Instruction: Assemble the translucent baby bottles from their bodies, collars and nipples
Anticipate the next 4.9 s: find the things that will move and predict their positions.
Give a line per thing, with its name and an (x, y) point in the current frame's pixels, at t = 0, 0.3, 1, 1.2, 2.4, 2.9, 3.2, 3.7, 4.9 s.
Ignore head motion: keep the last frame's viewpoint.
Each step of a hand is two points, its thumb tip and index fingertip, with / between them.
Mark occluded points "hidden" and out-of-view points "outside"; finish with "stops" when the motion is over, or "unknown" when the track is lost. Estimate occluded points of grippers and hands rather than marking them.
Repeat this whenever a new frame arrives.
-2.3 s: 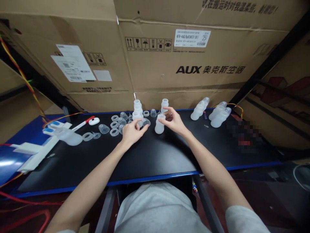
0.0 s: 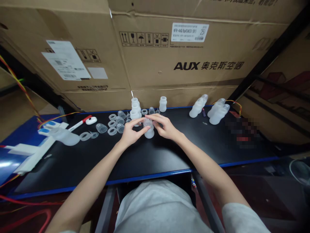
translucent baby bottle with collar: (149, 131) (149, 132) (141, 123) (140, 123) (185, 111) stops
clear dome cap: (148, 123) (148, 124) (157, 121) (156, 122) (190, 102) stops
clear silicone nipple: (157, 111) (157, 111) (157, 111) (157, 111) (157, 111) (157, 111) (157, 113) (157, 114) (158, 126)
translucent collar ring: (144, 112) (144, 112) (144, 112) (144, 112) (144, 112) (144, 112) (144, 112) (144, 112) (149, 119)
left hand: (149, 127)/(147, 120) (149, 127)/(148, 120) (142, 122)/(141, 118) (142, 121)/(139, 119) (144, 125)/(144, 124) (145, 128)/(144, 122) (144, 128)/(142, 121) (145, 128)/(143, 122) (149, 124)/(149, 125)
right hand: (154, 123)/(144, 117) (159, 125)/(145, 117) (157, 121)/(155, 118) (156, 122)/(154, 120) (188, 98)/(190, 100) (176, 107)/(174, 105) (158, 110)/(159, 108) (157, 111)/(158, 113) (158, 127)/(157, 128)

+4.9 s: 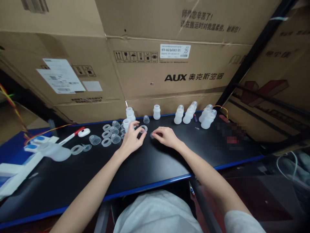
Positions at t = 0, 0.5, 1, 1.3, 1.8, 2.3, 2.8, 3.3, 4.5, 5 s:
clear silicone nipple: (153, 135) (152, 143) (152, 144) (152, 144) (153, 143) (153, 142) (157, 124) (156, 105) (146, 133) (148, 133)
translucent collar ring: (144, 129) (151, 143) (152, 145) (151, 145) (153, 144) (153, 144) (156, 126) (156, 107) (146, 135) (148, 135)
translucent baby bottle body: (157, 112) (157, 112) (157, 112) (157, 112) (157, 112) (157, 112) (157, 112) (157, 112) (147, 142) (148, 142)
left hand: (144, 134)/(143, 135) (153, 147)/(153, 136) (153, 149)/(154, 142) (153, 149)/(154, 142) (154, 148)/(155, 142) (155, 147)/(155, 141) (154, 144)/(154, 134) (154, 144)/(155, 137) (151, 135)/(148, 128) (152, 137)/(149, 130)
right hand: (153, 137)/(152, 137) (157, 128)/(154, 128) (152, 146)/(151, 142) (152, 144)/(151, 145) (153, 141)/(153, 142) (153, 139)/(153, 140) (158, 121)/(157, 122) (157, 103)/(157, 103) (147, 145)/(148, 136) (148, 146)/(148, 137)

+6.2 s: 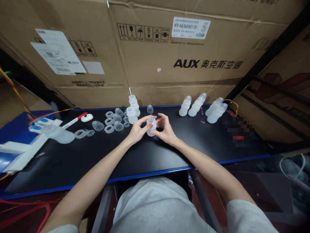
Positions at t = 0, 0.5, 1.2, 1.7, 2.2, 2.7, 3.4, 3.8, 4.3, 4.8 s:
clear silicone nipple: (151, 121) (151, 121) (152, 121) (152, 123) (154, 122) (154, 123) (154, 118) (155, 120) (162, 116) (164, 118)
translucent collar ring: (151, 124) (151, 124) (152, 123) (152, 124) (154, 124) (154, 126) (154, 121) (154, 122) (158, 118) (160, 120)
translucent baby bottle body: (151, 129) (151, 130) (152, 129) (152, 130) (153, 130) (153, 131) (152, 127) (153, 127) (147, 121) (150, 124)
clear dome cap: (150, 109) (150, 109) (150, 109) (150, 109) (150, 109) (152, 108) (153, 117) (154, 118) (163, 116) (165, 117)
left hand: (153, 122)/(154, 117) (154, 124)/(155, 117) (155, 124)/(155, 117) (155, 125)/(156, 119) (159, 131)/(158, 122) (158, 132)/(157, 127) (158, 133)/(155, 127) (158, 133)/(156, 129) (153, 125)/(153, 118) (158, 130)/(154, 117)
right hand: (151, 131)/(157, 112) (150, 131)/(155, 112) (149, 132)/(155, 115) (154, 130)/(154, 110) (158, 113)/(156, 109) (151, 106)/(152, 103) (153, 121)/(153, 114) (153, 123)/(152, 117) (161, 119)/(160, 112) (161, 115)/(166, 120)

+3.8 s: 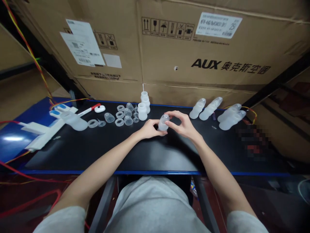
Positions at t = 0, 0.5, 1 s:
clear silicone nipple: (165, 119) (174, 116) (176, 119)
translucent collar ring: (164, 122) (169, 118) (171, 120)
translucent baby bottle body: (163, 126) (157, 120) (160, 123)
clear dome cap: (165, 118) (174, 116) (177, 118)
left hand: (166, 133)/(164, 128) (164, 125)/(163, 118) (167, 130)/(164, 117)
right hand: (165, 122)/(164, 116) (173, 119)/(172, 113) (173, 115)/(177, 121)

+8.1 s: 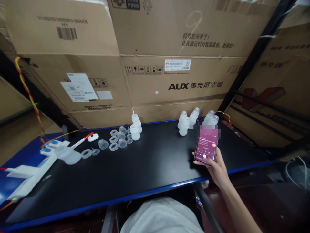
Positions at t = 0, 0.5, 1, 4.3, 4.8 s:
black smartphone: (207, 146) (210, 146) (215, 145) (229, 143) (229, 143)
right hand: (203, 155)/(207, 145) (206, 154)/(210, 145) (212, 148)/(216, 145) unknown

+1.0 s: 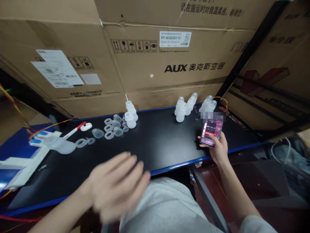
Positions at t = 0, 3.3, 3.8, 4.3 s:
black smartphone: (212, 130) (225, 127) stops

